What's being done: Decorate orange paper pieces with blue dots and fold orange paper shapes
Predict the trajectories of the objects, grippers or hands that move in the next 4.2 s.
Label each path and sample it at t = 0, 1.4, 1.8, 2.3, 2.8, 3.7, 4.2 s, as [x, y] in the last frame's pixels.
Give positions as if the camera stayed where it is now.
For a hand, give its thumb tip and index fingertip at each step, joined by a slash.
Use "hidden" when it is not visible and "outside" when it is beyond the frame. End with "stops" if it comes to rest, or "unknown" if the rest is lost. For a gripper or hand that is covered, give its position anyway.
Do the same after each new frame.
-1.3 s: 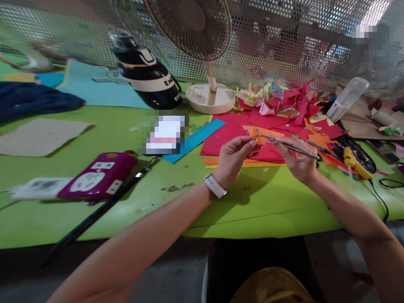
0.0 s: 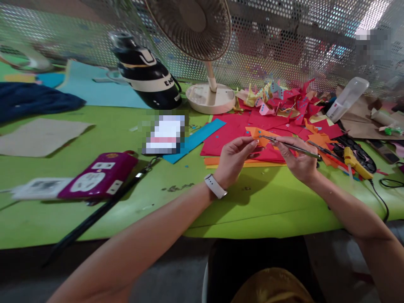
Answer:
metal tweezers: [290, 146] [296, 184] stops
yellow hot glue gun: [355, 162] [355, 162] [355, 162] [355, 162] [380, 146] [308, 138] [289, 146]
left hand: [261, 143]/[257, 141] [254, 138]/[248, 135] [253, 138]/[247, 135] [255, 138]/[249, 136] [256, 139]/[251, 137] [256, 140]/[252, 138] [257, 141]/[254, 139]
right hand: [278, 144]/[272, 142] [333, 171]/[323, 158] [355, 168]/[348, 164] [352, 167]/[352, 157] [367, 150]/[371, 149] [291, 150]/[290, 149] [277, 156]/[277, 152]

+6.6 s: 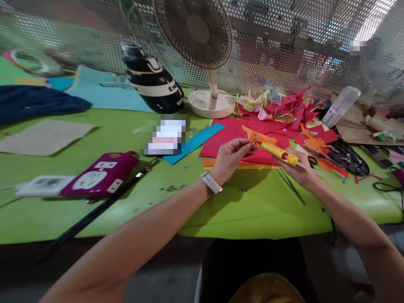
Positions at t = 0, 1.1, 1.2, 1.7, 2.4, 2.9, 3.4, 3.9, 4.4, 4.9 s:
folded orange paper with blue dots: [256, 137] [249, 131] [248, 130] [242, 125] [244, 130] [243, 131] [244, 132] [245, 132] [246, 133] [253, 138]
metal tweezers: [291, 186] [291, 186] [291, 186] [297, 181] [289, 151] [274, 143] [273, 144] [272, 144] [277, 145] [281, 143]
left hand: [255, 144]/[252, 143] [241, 134]/[236, 133] [240, 133]/[235, 132] [234, 128]/[229, 128] [236, 131]/[231, 132] [234, 134]/[229, 134] [235, 135]/[230, 135] [236, 135]/[231, 135] [239, 136]/[233, 137] [249, 142]/[244, 143]

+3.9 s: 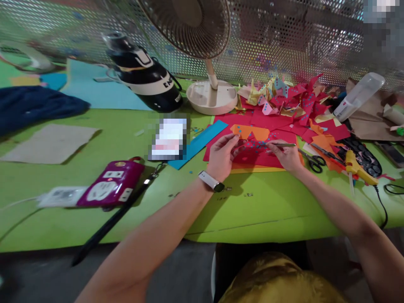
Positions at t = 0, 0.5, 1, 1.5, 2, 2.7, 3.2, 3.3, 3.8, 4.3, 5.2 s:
folded orange paper with blue dots: [250, 132] [250, 134] [259, 140] [260, 141] [263, 144] [264, 144] [266, 148] [267, 148] [266, 149] [266, 149] [267, 152]
metal tweezers: [278, 145] [285, 147] [289, 147] [288, 147] [288, 142] [288, 142] [290, 141] [286, 144] stops
left hand: [241, 136]/[236, 136] [244, 138]/[238, 137] [254, 146]/[249, 145] [256, 148]/[251, 145] [256, 148]/[250, 147] [256, 149]/[251, 147] [259, 151]/[253, 149] [260, 152]/[255, 150] [263, 155]/[258, 153] [263, 155]/[258, 152] [259, 150]/[257, 152]
right hand: [268, 145]/[265, 147] [271, 148]/[267, 146] [276, 148]/[273, 144] [275, 147]/[272, 145] [282, 137]/[277, 142] [282, 137]/[276, 142] [279, 139]/[275, 133] [273, 144]/[271, 137] [271, 148]/[268, 141] [271, 148]/[269, 141] [274, 146]/[268, 141]

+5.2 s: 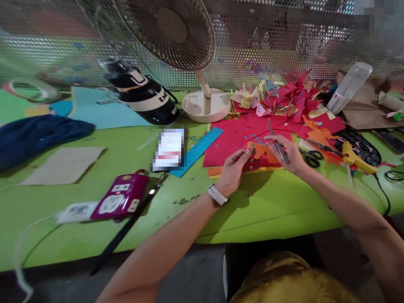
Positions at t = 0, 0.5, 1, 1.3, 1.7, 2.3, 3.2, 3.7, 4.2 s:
folded orange paper with blue dots: [262, 151] [260, 150] [259, 149] [256, 146] [250, 151] [243, 148] [246, 149] stops
metal tweezers: [277, 143] [273, 145] [273, 143] [280, 135] [278, 138] [293, 157] [291, 163] [291, 163] hidden
yellow hot glue gun: [355, 159] [355, 159] [355, 159] [355, 159] [355, 159] [355, 159] [351, 156] [353, 146] [284, 156]
left hand: [253, 150]/[253, 152] [259, 153]/[260, 155] [252, 149]/[252, 151] [244, 143]/[245, 146] [261, 156]/[257, 153] [255, 150]/[252, 148] [256, 152]/[252, 150] [258, 154]/[255, 151] [259, 154]/[257, 154]
right hand: [268, 145]/[263, 141] [260, 150]/[259, 140] [264, 158]/[259, 137] [271, 143]/[269, 130] [267, 147]/[265, 135] [294, 157]/[282, 156] [353, 163]/[357, 154] [340, 152]/[340, 151] [273, 169]/[278, 165]

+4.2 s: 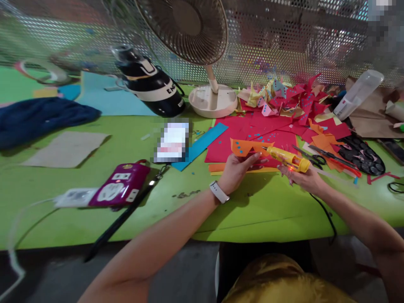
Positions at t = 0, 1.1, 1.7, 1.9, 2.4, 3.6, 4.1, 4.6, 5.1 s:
folded orange paper with blue dots: [250, 148] [250, 150] [250, 150] [250, 150] [250, 149] [250, 150] [250, 149] [242, 140] [234, 135]
yellow hot glue gun: [289, 159] [288, 161] [289, 161] [289, 161] [289, 162] [289, 163] [288, 167] [355, 159] [356, 164]
left hand: [262, 155]/[260, 154] [264, 158]/[261, 157] [265, 158]/[261, 156] [264, 158]/[261, 157] [264, 158]/[261, 156] [264, 158]/[261, 156] [265, 156]/[260, 155] [254, 146]/[251, 144] [243, 140]/[241, 138]
right hand: [276, 171]/[280, 167] [276, 174]/[282, 172] [276, 173]/[282, 172] [276, 173]/[282, 172] [276, 173]/[283, 173] [277, 173]/[284, 175] [287, 172]/[286, 169] [347, 166]/[353, 152] [328, 166]/[313, 158]

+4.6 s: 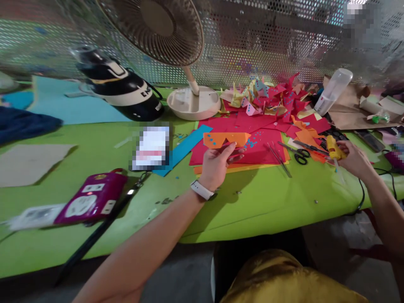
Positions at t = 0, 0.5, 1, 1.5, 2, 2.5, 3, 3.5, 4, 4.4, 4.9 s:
folded orange paper with blue dots: [226, 139] [217, 135] [210, 132] [211, 133] [215, 133] [217, 134] [218, 135] [218, 135] stops
metal tweezers: [279, 160] [279, 160] [292, 150] [272, 139] [270, 138] stops
left hand: [238, 144]/[235, 143] [227, 139]/[225, 138] [221, 134]/[218, 134] [222, 134]/[219, 135] [224, 136]/[221, 135] [226, 138]/[224, 137] [226, 138]/[224, 137] [227, 139]/[225, 138] stops
right hand: [329, 157]/[334, 144] [311, 158]/[297, 152] [288, 150]/[281, 148] [260, 146]/[261, 149] [254, 141]/[254, 141] stops

